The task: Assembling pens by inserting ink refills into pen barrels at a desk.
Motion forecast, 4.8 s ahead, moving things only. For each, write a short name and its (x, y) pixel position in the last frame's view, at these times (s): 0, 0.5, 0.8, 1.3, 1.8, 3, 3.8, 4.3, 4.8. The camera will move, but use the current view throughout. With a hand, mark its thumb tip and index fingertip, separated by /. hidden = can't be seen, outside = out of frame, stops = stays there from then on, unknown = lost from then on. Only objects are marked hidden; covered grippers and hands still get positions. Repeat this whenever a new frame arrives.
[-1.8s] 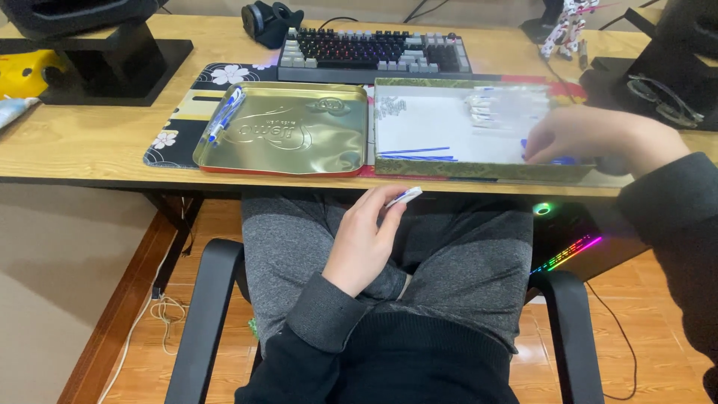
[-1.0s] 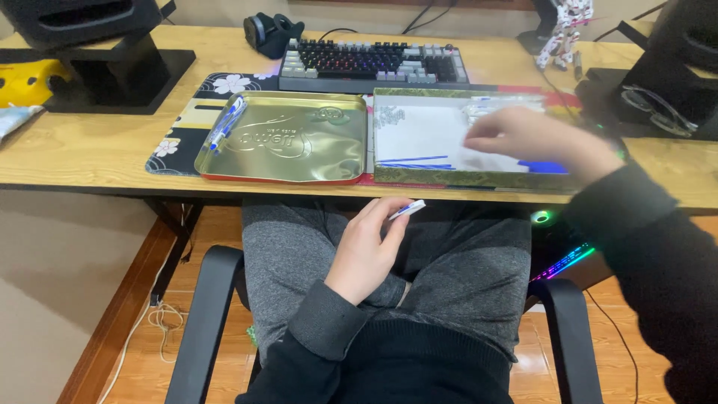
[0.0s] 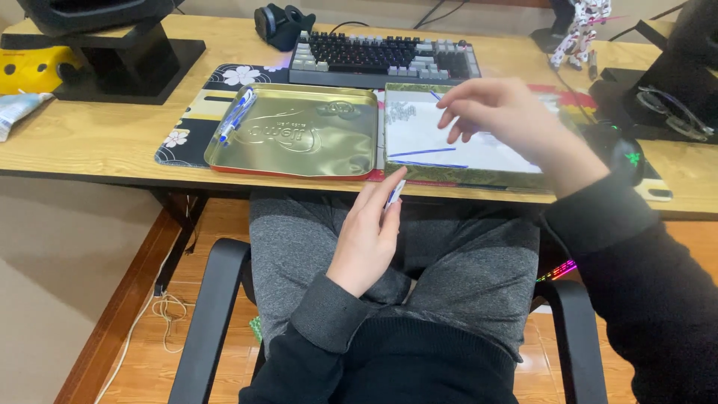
clear pen barrel with white clip: (394, 196) (391, 207) (386, 209) (382, 209) (378, 206) (377, 210) (383, 214) (388, 217) (390, 219)
thin blue ink refill: (441, 100) (456, 144) (448, 152) (441, 154) (430, 164) hidden hidden hidden hidden
left hand: (396, 205)/(400, 171) (412, 202)/(411, 186) (409, 197)/(408, 189) (405, 195)/(406, 189) (401, 194)/(395, 184) (403, 198)/(400, 192) (407, 205)/(408, 204) (412, 208)/(413, 208) (414, 210)/(415, 210)
right hand: (453, 105)/(438, 109) (445, 156)/(438, 140) (441, 153)/(430, 150) (445, 148)/(433, 142) (436, 158)/(424, 159) (411, 126)/(409, 117) (494, 98)/(495, 107) (530, 141)/(531, 150) (536, 154)/(533, 157)

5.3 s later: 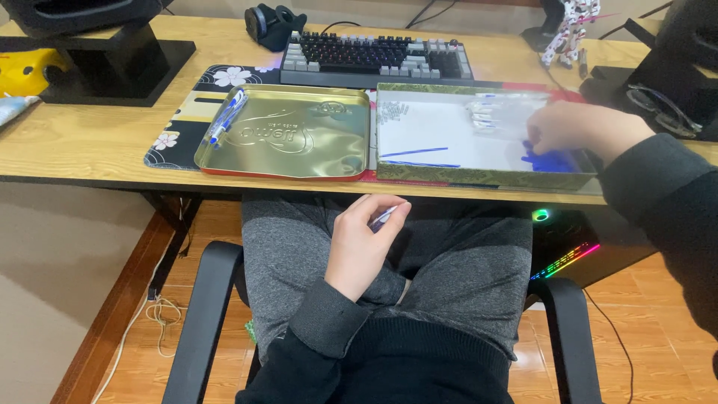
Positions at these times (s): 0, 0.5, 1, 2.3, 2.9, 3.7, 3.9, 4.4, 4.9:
clear pen barrel with white clip: (380, 218) (386, 218) (397, 223) (402, 223) (403, 226) (407, 223) (423, 213) (444, 223) (430, 213)
blue pen plunger: hidden hidden (440, 195) (432, 200) (428, 206) hidden hidden hidden (456, 204)
left hand: (404, 209)/(405, 210) (407, 210)/(409, 210) (421, 208)/(419, 199) (419, 211)/(416, 202) (423, 212)/(419, 202) (423, 211)/(424, 208) (421, 217)/(414, 200) (431, 229)/(432, 213) (417, 216)/(422, 207)
right hand: (536, 146)/(553, 162) (537, 137)/(533, 136) (446, 188)/(444, 172) (438, 198)/(436, 183) (436, 203)/(437, 191) (428, 216)/(424, 203) (456, 197)/(449, 189) (464, 211)/(440, 209) (476, 187)/(430, 191)

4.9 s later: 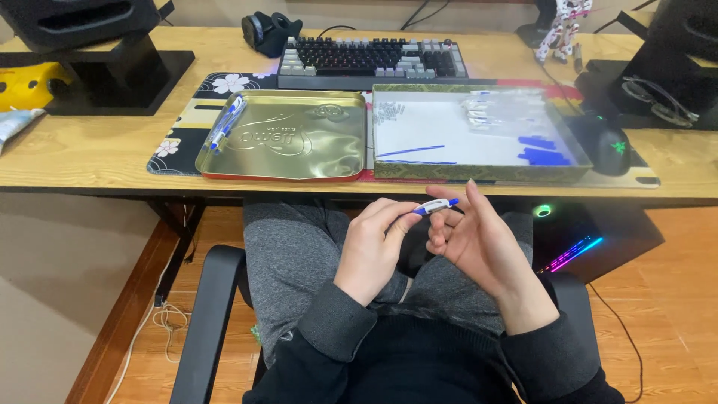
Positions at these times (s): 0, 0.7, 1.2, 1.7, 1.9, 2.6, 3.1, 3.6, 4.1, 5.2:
clear pen barrel with white clip: (424, 210) (428, 193) (278, 122) (264, 122) (258, 122) (238, 122) stops
blue pen plunger: (453, 202) (445, 182) (290, 113) hidden hidden hidden hidden hidden hidden hidden
clear pen barrel with white clip: hidden hidden hidden hidden hidden hidden hidden hidden (479, 109) (380, 207)
left hand: (415, 215)/(420, 206) (407, 203)/(414, 198) (261, 128)/(269, 121) (257, 125)/(247, 128) (258, 122)/(248, 121) (317, 119)/(305, 108) (471, 265)/(476, 262) (469, 264)/(474, 260) (451, 232)/(462, 223) (383, 186)/(400, 194)
right hand: (472, 184)/(428, 190) (474, 194)/(439, 190) (470, 206)/(443, 195) (464, 209)/(438, 201) (460, 210)/(436, 203) (485, 170)/(460, 176) (472, 141)/(471, 128) (488, 133)/(476, 119) (466, 113)/(457, 105) (416, 143)/(408, 143)

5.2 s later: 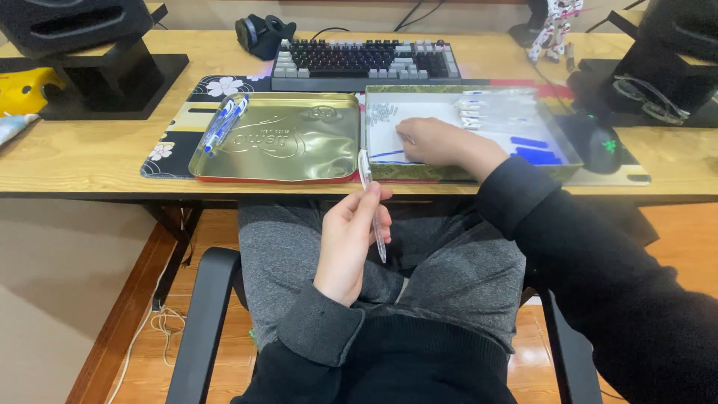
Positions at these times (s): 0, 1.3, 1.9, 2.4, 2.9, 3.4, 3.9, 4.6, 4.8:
clear pen barrel with white clip: (372, 206) (399, 225) (454, 223) (445, 220) (416, 220) (393, 209) (391, 208) stops
thin blue ink refill: (395, 151) (413, 157) (458, 110) hidden hidden hidden hidden hidden hidden
small metal spring: hidden hidden hidden hidden hidden (417, 180) (413, 195) hidden hidden
left hand: (375, 186)/(392, 194) (408, 209)/(422, 225) (459, 235)/(463, 247) (450, 233)/(450, 247) (422, 226)/(425, 203) (400, 213)/(406, 188) (399, 212)/(403, 187) (393, 206)/(395, 185) (397, 207)/(396, 188)
right hand: (409, 143)/(402, 143) (431, 152)/(434, 159) (472, 103)/(470, 114) (448, 55)/(431, 50) (446, 127)/(444, 123) (429, 185)/(419, 175) (418, 200)/(410, 193) (417, 127)/(413, 131) (405, 154)/(409, 149)

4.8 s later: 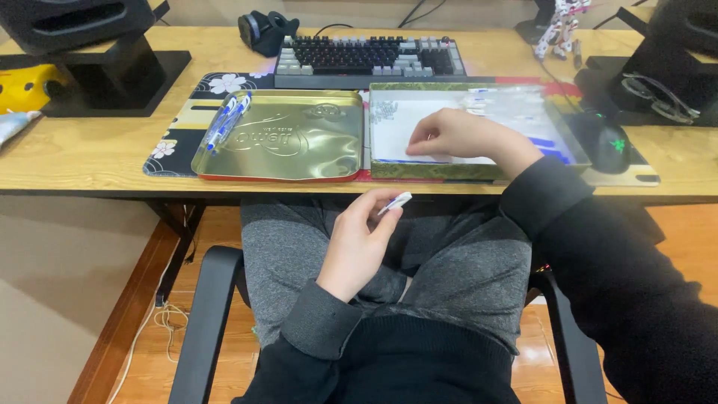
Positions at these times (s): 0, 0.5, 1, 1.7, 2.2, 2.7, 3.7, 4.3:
thin blue ink refill: hidden (413, 162) (416, 157) (451, 126) (437, 150) (431, 163) hidden hidden
left hand: (397, 209)/(397, 189) (398, 213)/(397, 194) (399, 212)/(398, 194) (395, 203)/(392, 195) (409, 207)/(411, 189) (399, 202)/(400, 185) (396, 206)/(401, 202) (402, 209)/(404, 204)
right hand: (406, 155)/(410, 150) (411, 161)/(414, 160) (407, 158)/(413, 160) (448, 139)/(439, 129) (433, 160)/(433, 132) (433, 156)/(424, 157) (529, 151)/(541, 170) (532, 143)/(535, 154)

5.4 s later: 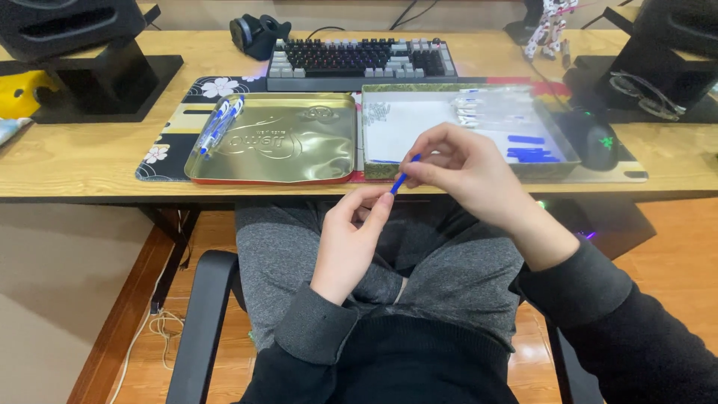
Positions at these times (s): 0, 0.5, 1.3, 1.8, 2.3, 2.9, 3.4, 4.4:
clear pen barrel with white clip: (375, 209) (378, 212) (386, 218) (395, 219) (377, 232) (369, 229) (302, 161) (280, 136)
blue pen plunger: (405, 174) (408, 185) (405, 198) (403, 205) (377, 184) (329, 149) (279, 112) hidden
left hand: (391, 193)/(394, 188) (395, 201)/(396, 193) (400, 207)/(399, 202) (413, 210)/(409, 208) (380, 188)/(390, 192) (322, 176)/(349, 198) (286, 121)/(291, 124) (266, 148)/(272, 142)
right hand: (409, 169)/(410, 151) (415, 184)/(408, 167) (409, 218)/(396, 204) (430, 216)/(409, 191) (402, 244)/(386, 230) (410, 273)/(399, 271) (423, 258)/(409, 258) (426, 259)/(413, 258)

